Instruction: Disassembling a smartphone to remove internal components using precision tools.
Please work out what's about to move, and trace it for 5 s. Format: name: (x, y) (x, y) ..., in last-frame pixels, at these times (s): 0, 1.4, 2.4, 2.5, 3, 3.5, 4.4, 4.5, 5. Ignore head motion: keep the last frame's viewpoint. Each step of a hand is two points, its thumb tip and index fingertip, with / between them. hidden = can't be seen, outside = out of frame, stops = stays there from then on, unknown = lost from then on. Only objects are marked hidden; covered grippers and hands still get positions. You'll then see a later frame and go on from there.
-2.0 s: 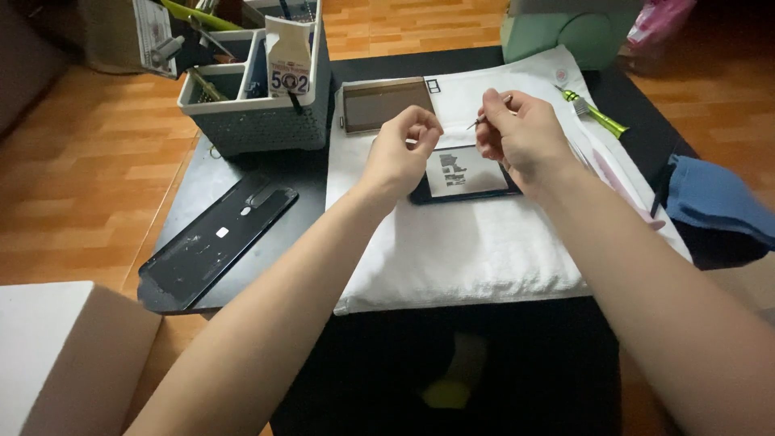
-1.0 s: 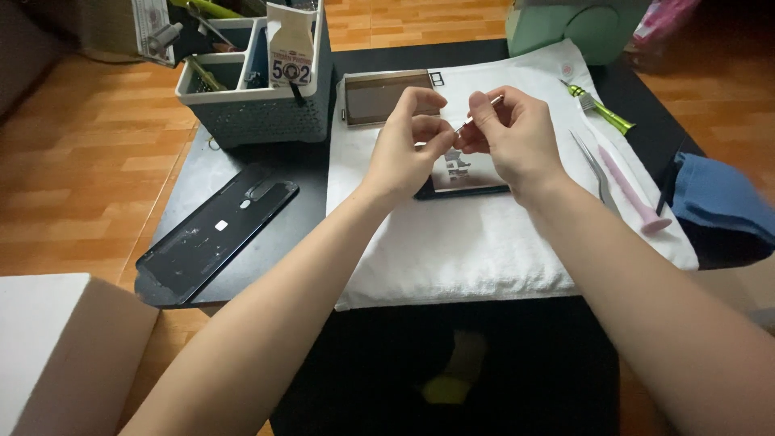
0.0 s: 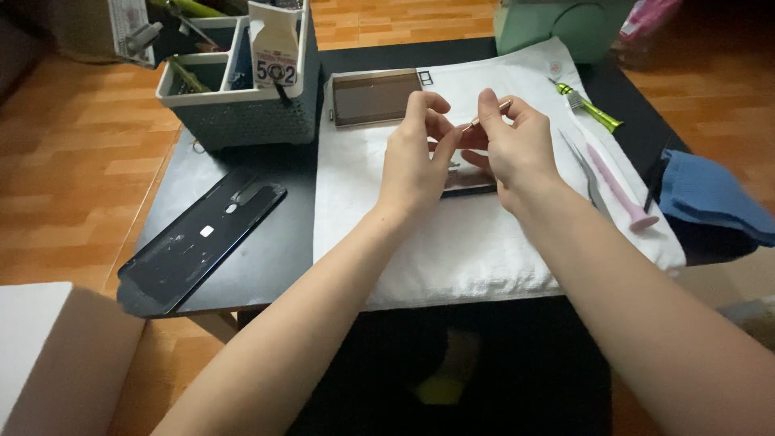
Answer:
small thin metal screwdriver: (487, 115) (515, 113) (518, 122) (515, 124) (510, 127) stops
left hand: (457, 131)/(446, 111) (469, 147)/(464, 149) (467, 150)/(459, 150) (470, 150)/(462, 150) (466, 157)/(466, 151) stops
right hand: (485, 87)/(475, 122) (496, 107)/(508, 126) (526, 120)/(519, 126) (520, 124)/(522, 129) (500, 127)/(524, 128) (506, 127)/(514, 130) (498, 128)/(513, 128) (497, 128)/(513, 129) (492, 131)/(519, 134)

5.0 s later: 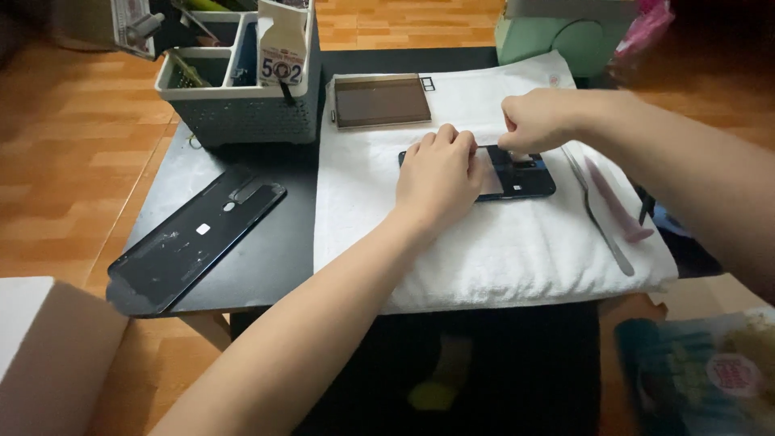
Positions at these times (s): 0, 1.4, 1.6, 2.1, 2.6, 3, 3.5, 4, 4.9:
small thin metal screwdriver: (511, 138) (517, 134) (513, 133) (510, 139) (513, 128) (466, 153) (473, 156) stops
left hand: (471, 163)/(471, 156) (472, 157)/(466, 158) (477, 154)/(466, 158) (476, 155)/(466, 158) (395, 138)/(401, 121) (345, 136)/(341, 129) (356, 130)/(344, 124) (345, 136)/(337, 115) (345, 127)/(345, 120)
right hand: (495, 137)/(521, 141) (514, 136)/(524, 138) (513, 133)/(520, 137) (502, 139)/(523, 140) (500, 131)/(521, 127) (447, 157)/(453, 162) (454, 151)/(456, 161) stops

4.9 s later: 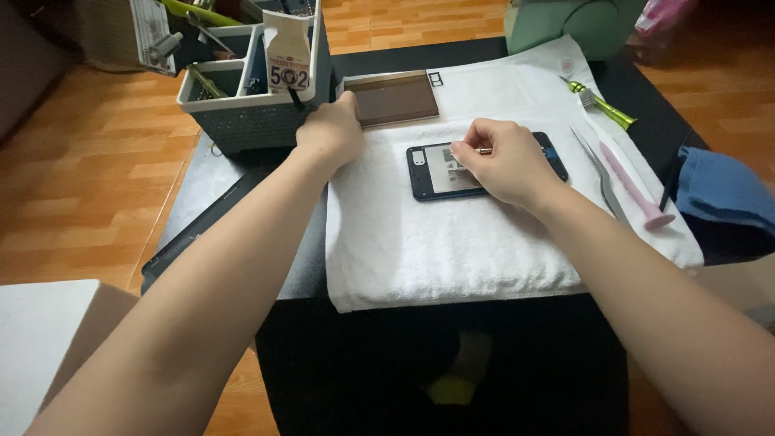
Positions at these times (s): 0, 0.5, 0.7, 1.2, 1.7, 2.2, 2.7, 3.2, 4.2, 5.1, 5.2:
small thin metal screwdriver: (477, 151) (478, 151) (477, 152) (477, 151) (520, 125) (494, 134) (499, 127) (497, 127) (498, 130) (554, 149) (550, 151)
left hand: (352, 127)/(352, 121) (355, 124)/(355, 120) (355, 124)/(355, 120) (351, 126)/(339, 102) (389, 132)/(392, 130) (467, 142)/(455, 133) (461, 148)/(466, 124) (462, 148)/(468, 128) (468, 153)/(463, 136) (478, 150)/(475, 137) (479, 151)/(475, 136)
right hand: (459, 146)/(462, 157) (458, 147)/(462, 157) (457, 145)/(462, 156) (458, 146)/(461, 156) (490, 126)/(501, 118) (506, 110)/(501, 128) (488, 112)/(488, 134) (485, 110)/(481, 132) (479, 116)/(480, 139) (539, 150)/(541, 165) (536, 151)/(539, 164)

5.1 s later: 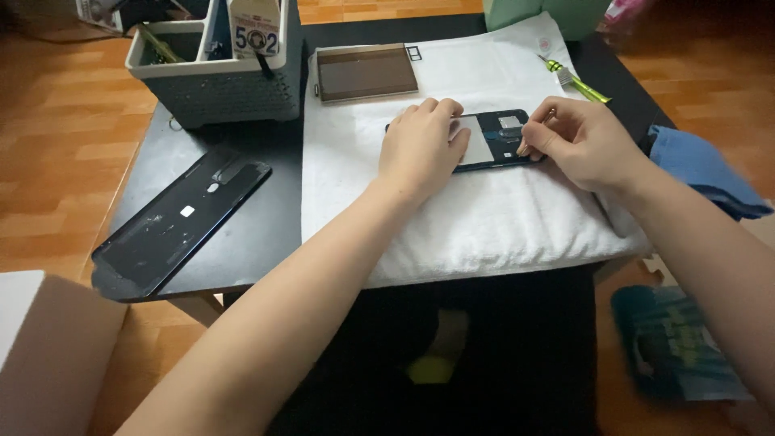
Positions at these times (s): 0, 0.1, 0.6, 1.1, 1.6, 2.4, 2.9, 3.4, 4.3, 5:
small thin metal screwdriver: (538, 127) (534, 129) (529, 131) (523, 140) (522, 145) (525, 144) (521, 147) (527, 146) (514, 152) (465, 127)
left hand: (461, 129)/(457, 116) (461, 129)/(457, 115) (464, 129)/(455, 121) (460, 129)/(452, 125) (462, 131)/(452, 127) (462, 131)/(452, 126) (464, 130)/(452, 127) (460, 133)/(452, 119) (457, 133)/(447, 115) (300, 112)/(315, 99)
right hand: (523, 128)/(524, 144) (519, 129)/(522, 143) (514, 136)/(516, 146) (500, 118)/(532, 142) (501, 123)/(548, 147) (520, 147)/(542, 151) (508, 139)/(552, 152) (531, 145)/(531, 141) (513, 143)/(530, 142) (441, 123)/(446, 130)

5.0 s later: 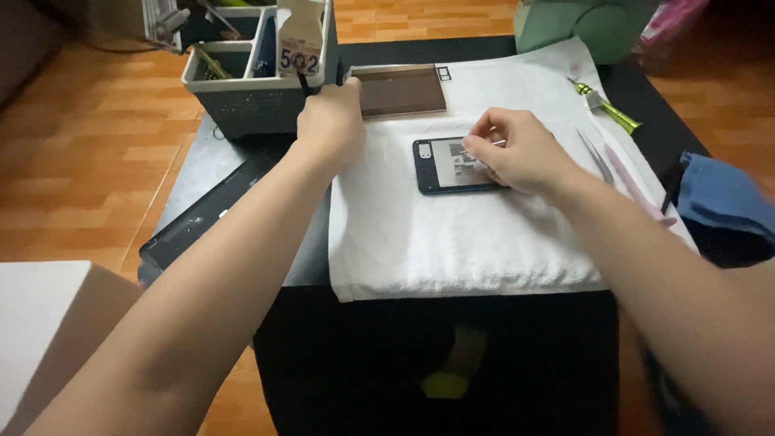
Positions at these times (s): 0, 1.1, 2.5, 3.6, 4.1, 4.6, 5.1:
small thin metal screwdriver: (490, 145) (487, 152) (485, 152) (481, 121) (467, 124) (471, 125) (477, 124)
left hand: (334, 125)/(348, 113) (351, 124)/(353, 111) (343, 126)/(352, 104) (435, 145)/(432, 129) (447, 144)/(438, 129) (448, 142)/(437, 125) (453, 144)/(446, 128)
right hand: (467, 141)/(472, 148) (465, 143)/(462, 144) (462, 142)/(468, 153) (478, 97)/(472, 128) (458, 104)/(454, 130) (460, 105)/(453, 132) (469, 102)/(463, 132)

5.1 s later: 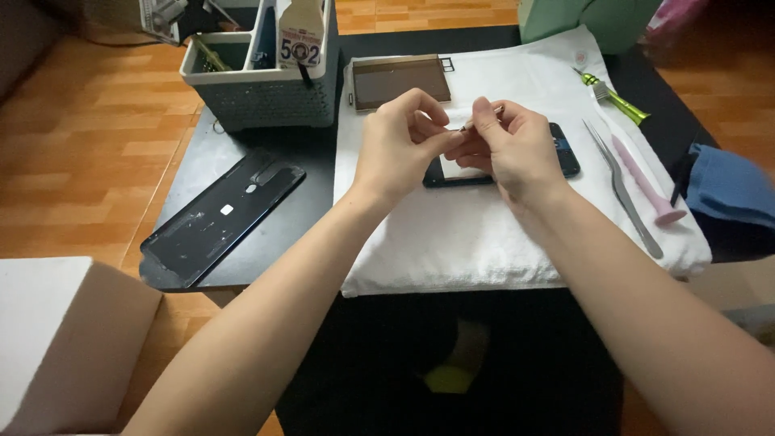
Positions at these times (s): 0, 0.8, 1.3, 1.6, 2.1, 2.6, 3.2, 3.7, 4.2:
small thin metal screwdriver: (483, 119) (512, 106) (574, 113) (540, 110) (460, 122) (427, 121) (421, 125) (422, 120) (439, 106)
left hand: (459, 139)/(451, 122) (495, 132)/(461, 99) (423, 137)/(426, 119) (401, 139)/(406, 124) (389, 145)/(413, 137) (383, 142)/(406, 124) (389, 148)/(406, 138) (392, 146)/(405, 135) (400, 150)/(417, 136)
right hand: (476, 95)/(469, 127) (510, 80)/(501, 111) (561, 98)/(562, 121) (528, 96)/(534, 121) (445, 113)/(455, 131) (409, 108)/(423, 127) (407, 116)/(419, 135) (404, 113)/(434, 147) (415, 112)/(426, 125)

